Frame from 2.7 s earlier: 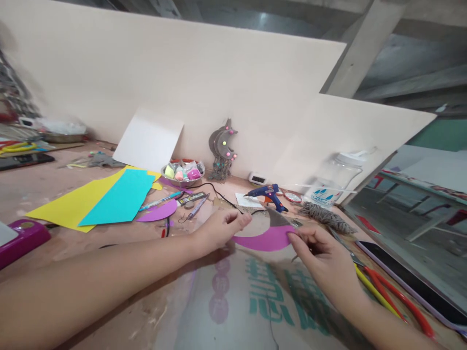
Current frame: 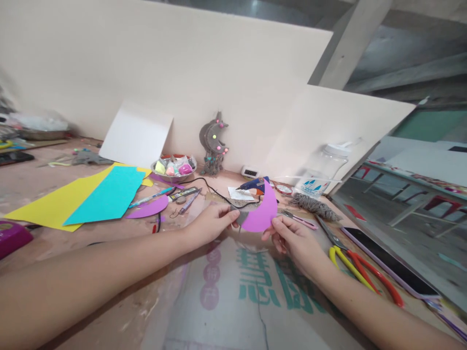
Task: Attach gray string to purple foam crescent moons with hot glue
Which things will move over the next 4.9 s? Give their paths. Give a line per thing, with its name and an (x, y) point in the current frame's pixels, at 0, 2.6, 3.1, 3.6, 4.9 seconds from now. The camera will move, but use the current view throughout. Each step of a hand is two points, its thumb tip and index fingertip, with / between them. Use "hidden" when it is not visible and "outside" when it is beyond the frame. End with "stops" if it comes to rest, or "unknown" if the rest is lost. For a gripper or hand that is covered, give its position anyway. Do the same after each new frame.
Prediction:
purple foam crescent partly wrapped in gray string: (263, 212) (270, 235) (260, 224) (254, 217) (253, 218)
blue hot glue gun: (255, 185) (272, 201) (294, 194) (283, 236) (276, 241)
left hand: (243, 212)/(235, 226) (248, 223)/(237, 233) (242, 216)/(232, 225) (239, 213)/(228, 224) (238, 214)/(228, 225)
right hand: (272, 219)/(268, 232) (261, 214)/(263, 216) (281, 204)/(278, 206) (274, 245)/(272, 249) (269, 248)/(269, 248)

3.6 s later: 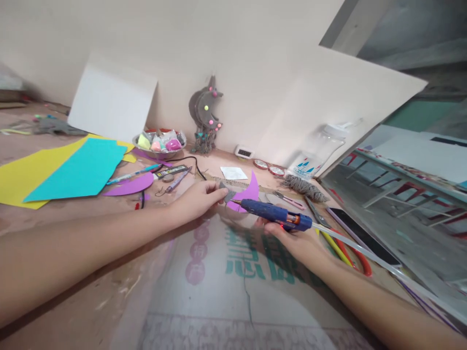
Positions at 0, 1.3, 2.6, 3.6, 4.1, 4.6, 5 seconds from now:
purple foam crescent partly wrapped in gray string: (246, 195) (244, 196) (246, 197) (243, 202) (241, 205) (247, 204) (247, 201)
blue hot glue gun: (276, 214) (268, 219) (273, 216) (277, 210) (277, 209) (303, 179) (257, 162)
right hand: (264, 222)/(262, 226) (259, 226)/(258, 225) (262, 220)/(258, 221) (266, 216)/(272, 234) (268, 215)/(268, 224) (295, 183)/(286, 197) (256, 167)/(258, 171)

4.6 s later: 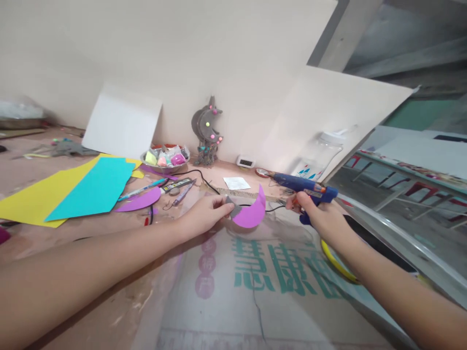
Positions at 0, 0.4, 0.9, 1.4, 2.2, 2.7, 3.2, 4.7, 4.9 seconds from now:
purple foam crescent partly wrapped in gray string: (250, 215) (250, 211) (249, 203) (248, 198) (249, 216) (248, 222) (253, 229) (262, 236) (262, 236)
blue hot glue gun: (303, 188) (258, 172) (253, 176) stops
length of gray string: hidden hidden hidden (235, 224) (249, 211) (248, 207) (255, 206) (247, 222) (247, 223)
left hand: (236, 205)/(223, 214) (237, 203)/(224, 213) (231, 198)/(224, 209) (230, 195)/(229, 210) (233, 204)/(223, 216) (232, 207)/(224, 218) (234, 211)/(226, 221) (236, 215)/(227, 226) (236, 216)/(226, 226)
right hand: (296, 191)/(289, 205) (257, 177)/(260, 180) (269, 182)/(263, 183) (239, 236)/(239, 238) (256, 203)/(254, 206) (257, 207)/(256, 211) (261, 201)/(262, 203) (248, 219)/(252, 220) (249, 217)/(253, 220)

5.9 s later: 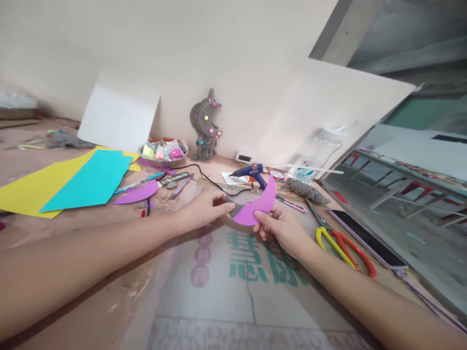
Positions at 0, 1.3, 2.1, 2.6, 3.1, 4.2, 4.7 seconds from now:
purple foam crescent partly wrapped in gray string: (255, 209) (255, 216) (262, 234) (263, 237) (254, 215) (252, 224) (257, 227)
length of gray string: hidden hidden (245, 225) (244, 226) hidden (263, 207) (263, 207)
left hand: (237, 205)/(226, 212) (237, 210)/(233, 212) (238, 222)/(236, 226) (239, 226)/(237, 230) (239, 205)/(234, 212) (238, 206)/(225, 214) (236, 207)/(227, 216)
right hand: (253, 211)/(255, 215) (258, 214)/(258, 218) (250, 220)/(250, 222) (248, 218)/(248, 222) (258, 209)/(257, 214) (261, 209)/(266, 212) (289, 191)/(284, 194)

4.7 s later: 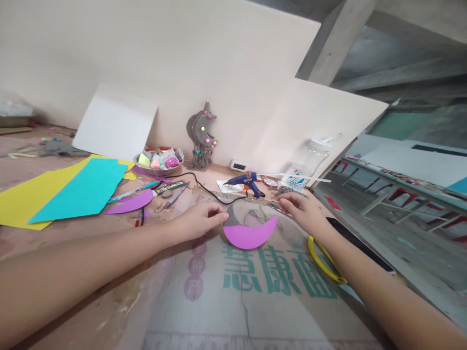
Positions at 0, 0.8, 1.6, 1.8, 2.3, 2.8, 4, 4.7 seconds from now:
purple foam crescent partly wrapped in gray string: (250, 235) (249, 240) (238, 243) (238, 246) (239, 248) stops
small pink metal snips: (281, 209) (279, 207) (257, 242) (259, 248) (255, 242) (245, 234) (240, 235) (240, 234)
right hand: (281, 199)/(276, 202) (285, 211)/(275, 204) (258, 242)/(247, 240) (258, 246)/(247, 249) (253, 242)/(245, 232) (246, 235)/(241, 227) (244, 237)/(243, 233) (244, 237)/(242, 233)

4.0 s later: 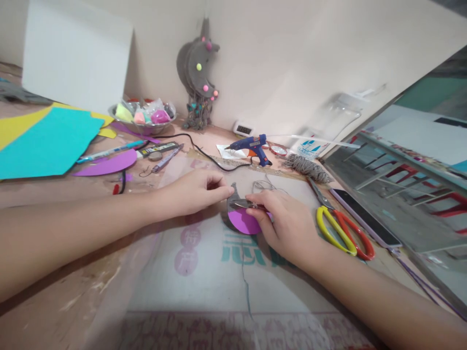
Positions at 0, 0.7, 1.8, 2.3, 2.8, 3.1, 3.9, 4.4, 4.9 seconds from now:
purple foam crescent partly wrapped in gray string: (243, 221) (243, 222) (243, 221) (243, 219) (244, 210) stops
small pink metal snips: (250, 206) (248, 205) (247, 207) (259, 207) stops
left hand: (233, 190)/(218, 201) (234, 191)/(220, 203) (234, 190)/(221, 201) (235, 188)/(222, 200) (239, 182)/(225, 193) (240, 186)/(222, 194) (237, 181)/(221, 196) (237, 184)/(222, 197) (239, 187)/(225, 198)
right hand: (250, 207)/(248, 203) (249, 208)/(248, 202) (249, 209)/(246, 204) (255, 210)/(251, 192) (265, 209)/(249, 204) stops

